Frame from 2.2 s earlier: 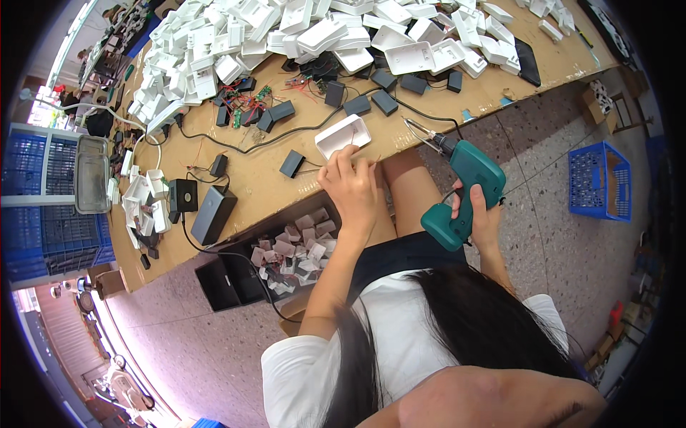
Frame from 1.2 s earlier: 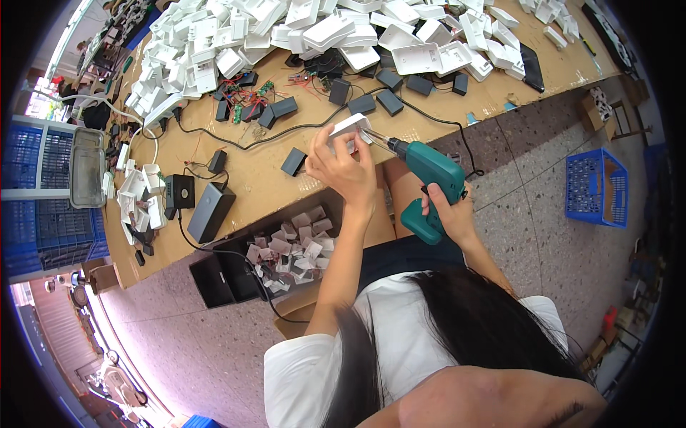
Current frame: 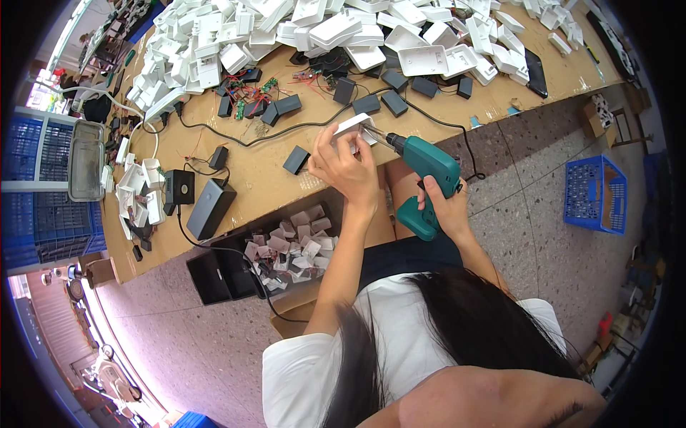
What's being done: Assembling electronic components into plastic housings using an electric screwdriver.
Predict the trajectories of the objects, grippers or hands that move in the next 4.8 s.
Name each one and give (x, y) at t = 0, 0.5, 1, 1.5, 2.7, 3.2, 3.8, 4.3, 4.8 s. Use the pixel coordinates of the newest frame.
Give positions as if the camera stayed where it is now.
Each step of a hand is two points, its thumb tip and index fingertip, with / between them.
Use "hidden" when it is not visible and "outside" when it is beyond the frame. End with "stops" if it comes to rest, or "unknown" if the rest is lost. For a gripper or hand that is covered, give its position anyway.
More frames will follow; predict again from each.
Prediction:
green soldering gun: hidden (433, 169) (434, 169) hidden (434, 172) (435, 174) (439, 180) (474, 188) (504, 198)
white plastic housing: (355, 129) (356, 131) (356, 131) hidden (356, 134) (356, 136) (359, 138) (362, 139) (367, 151)

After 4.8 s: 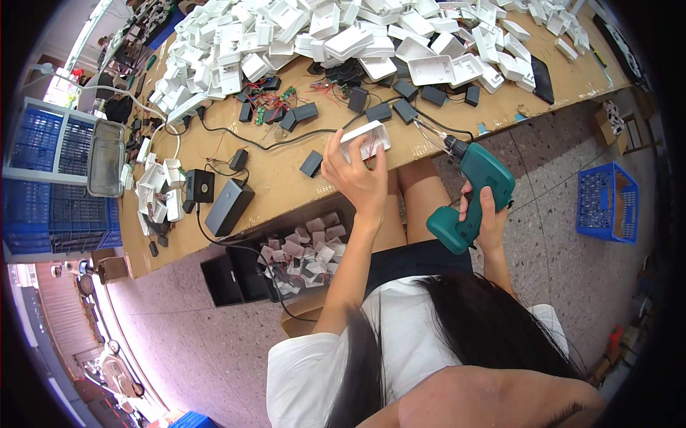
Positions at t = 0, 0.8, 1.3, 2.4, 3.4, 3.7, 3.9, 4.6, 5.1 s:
green soldering gun: (483, 179) (512, 206) (511, 170) (516, 173) (513, 176) (501, 178) (476, 178) (420, 156) (409, 147)
white plastic housing: (364, 141) (97, 187) hidden hidden hidden hidden hidden hidden hidden
black module with wires: (311, 164) (153, 210) hidden hidden hidden hidden hidden hidden hidden
white plastic housing: hidden hidden (193, 67) (365, 133) (361, 137) (361, 137) (361, 137) (348, 119) (344, 116)
black module with wires: hidden hidden hidden hidden (249, 158) (296, 176) (300, 176) stops
left hand: (374, 148)/(363, 139) (103, 196)/(94, 183) (197, 68)/(179, 57) (366, 122)/(348, 127) (223, 127)/(225, 129) (316, 153)/(312, 157) (356, 155)/(351, 158) (350, 125)/(345, 126) (344, 124)/(341, 124)
right hand: (483, 185)/(466, 187) (517, 216)/(493, 207) (515, 179)/(489, 174) (520, 179)/(496, 176) (516, 185)/(494, 180) (502, 186)/(483, 183) (477, 184)/(460, 188) (414, 162)/(411, 165) (403, 154)/(400, 157)

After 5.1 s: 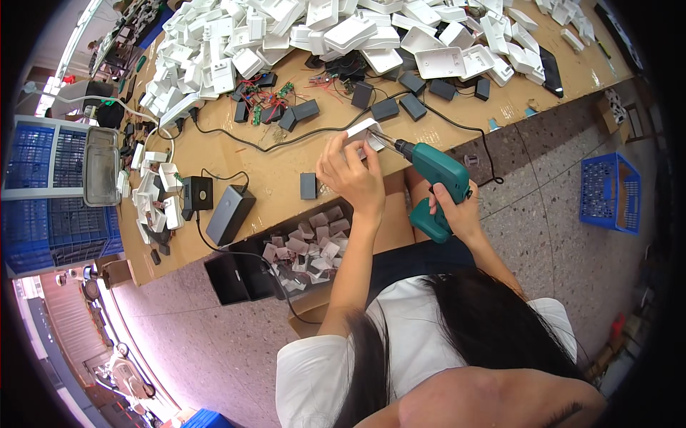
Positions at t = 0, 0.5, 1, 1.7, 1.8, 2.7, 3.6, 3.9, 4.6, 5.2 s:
green soldering gun: (441, 174) (437, 174) (438, 178) (440, 181) (440, 182) (477, 200) (495, 209) (505, 210) (461, 188) (443, 180)
white plastic housing: (362, 135) (360, 135) (361, 138) (364, 140) (364, 140) (372, 148) (383, 160) (383, 160) (376, 138) (367, 137)
left hand: (364, 145)/(360, 147) (362, 147)/(358, 148) (363, 149)/(360, 152) (364, 150)/(362, 153) (364, 151)/(361, 154) (371, 158)/(367, 160) (385, 223)/(395, 213) (409, 203)/(411, 200) (381, 151)/(377, 150) (372, 150)/(367, 150)
right hand: (434, 183)/(429, 185) (429, 184)/(427, 188) (432, 187)/(428, 192) (434, 189)/(426, 188) (434, 190)/(426, 188) (469, 209)/(460, 209) (490, 217)/(478, 212) (499, 219)/(485, 215) (455, 195)/(451, 195) (437, 188)/(434, 188)

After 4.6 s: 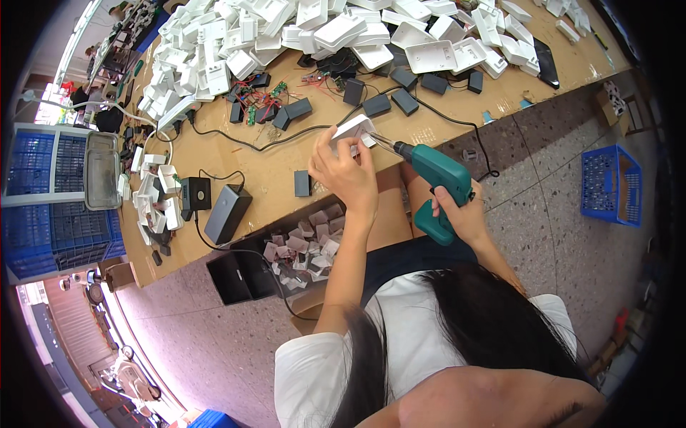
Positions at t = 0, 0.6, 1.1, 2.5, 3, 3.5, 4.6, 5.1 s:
green soldering gun: (442, 178) (422, 171) (421, 169) (425, 169) (426, 170) (427, 172) (521, 201) (504, 200)
white plastic housing: (353, 131) (345, 131) (344, 129) (346, 131) (347, 133) (347, 133) (364, 146) (363, 147)
left hand: (358, 143)/(354, 143) (350, 143)/(344, 143) (349, 141)/(342, 142) (351, 142)/(346, 143) (352, 145)/(347, 145) (352, 145)/(345, 145) (367, 158)/(362, 159) (365, 159)/(361, 160)
right hand: (435, 185)/(432, 185) (416, 179)/(414, 179) (415, 176)/(411, 176) (419, 176)/(417, 183) unknown

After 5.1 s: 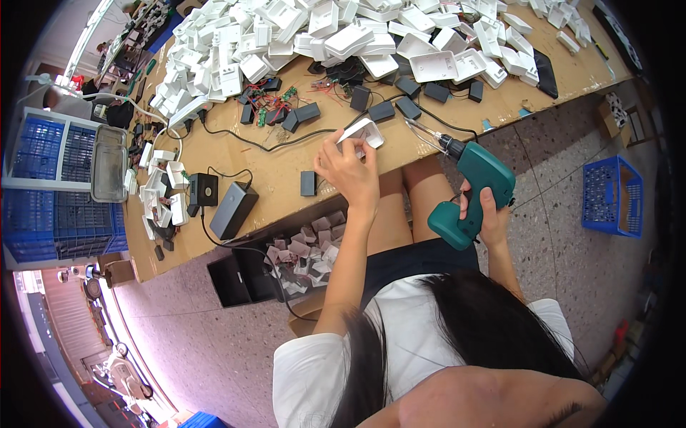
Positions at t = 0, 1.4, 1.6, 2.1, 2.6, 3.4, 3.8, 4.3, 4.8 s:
green soldering gun: (485, 178) (511, 179) (509, 167) (512, 157) (519, 174) (520, 171) (511, 186) (478, 190) (453, 181)
white plastic housing: hidden (235, 58) (241, 53) (279, 87) (370, 145) (368, 143) (368, 143) (368, 143) (372, 129)
black module with wires: hidden hidden hidden hidden hidden (249, 108) (270, 144) (301, 192) (306, 185)
left hand: (363, 145)/(359, 146) (199, 90)/(183, 81) (256, 59)/(242, 45) (254, 88)/(251, 86) (355, 143)/(343, 131) (224, 81)/(228, 82) (251, 137)/(253, 139) (372, 152)/(369, 149) (370, 134)/(366, 133)
right hand: (483, 184)/(466, 184) (513, 188)/(490, 187) (510, 177)/(489, 177) (516, 163)/(497, 163) (520, 182)/(499, 181) (523, 176)/(503, 175) (512, 195)/(493, 192) (477, 197)/(464, 197) (447, 188)/(439, 190)

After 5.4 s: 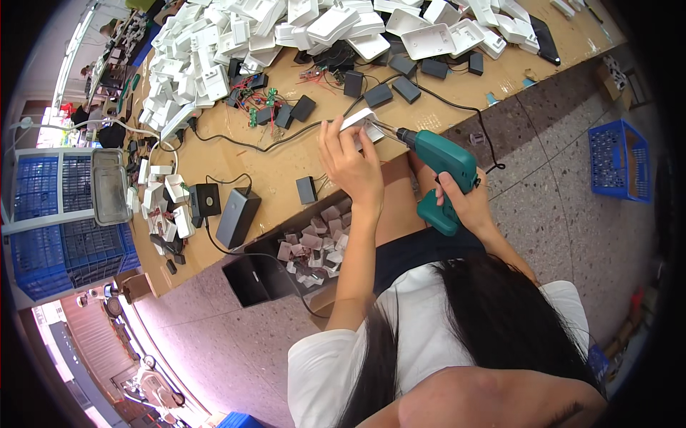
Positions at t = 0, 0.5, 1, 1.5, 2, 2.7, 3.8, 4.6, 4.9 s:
green soldering gun: (445, 164) (426, 161) (422, 165) (425, 167) (431, 170) (464, 180) (478, 182) (441, 168) (438, 169)
white plastic housing: (361, 125) (351, 125) (347, 128) (350, 129) (353, 131) (362, 134) (366, 136) (365, 126) (362, 127)
left hand: (361, 132)/(357, 133) (350, 131)/(345, 133) (348, 134)/(343, 136) unknown
right hand: (439, 173)/(435, 174) (415, 173)/(416, 164) (412, 178)/(413, 170) (417, 174)/(417, 180) (425, 178)/(420, 177) (459, 190)/(449, 187) (473, 192)/(459, 190) (431, 180)/(432, 171) (431, 176)/(431, 180)

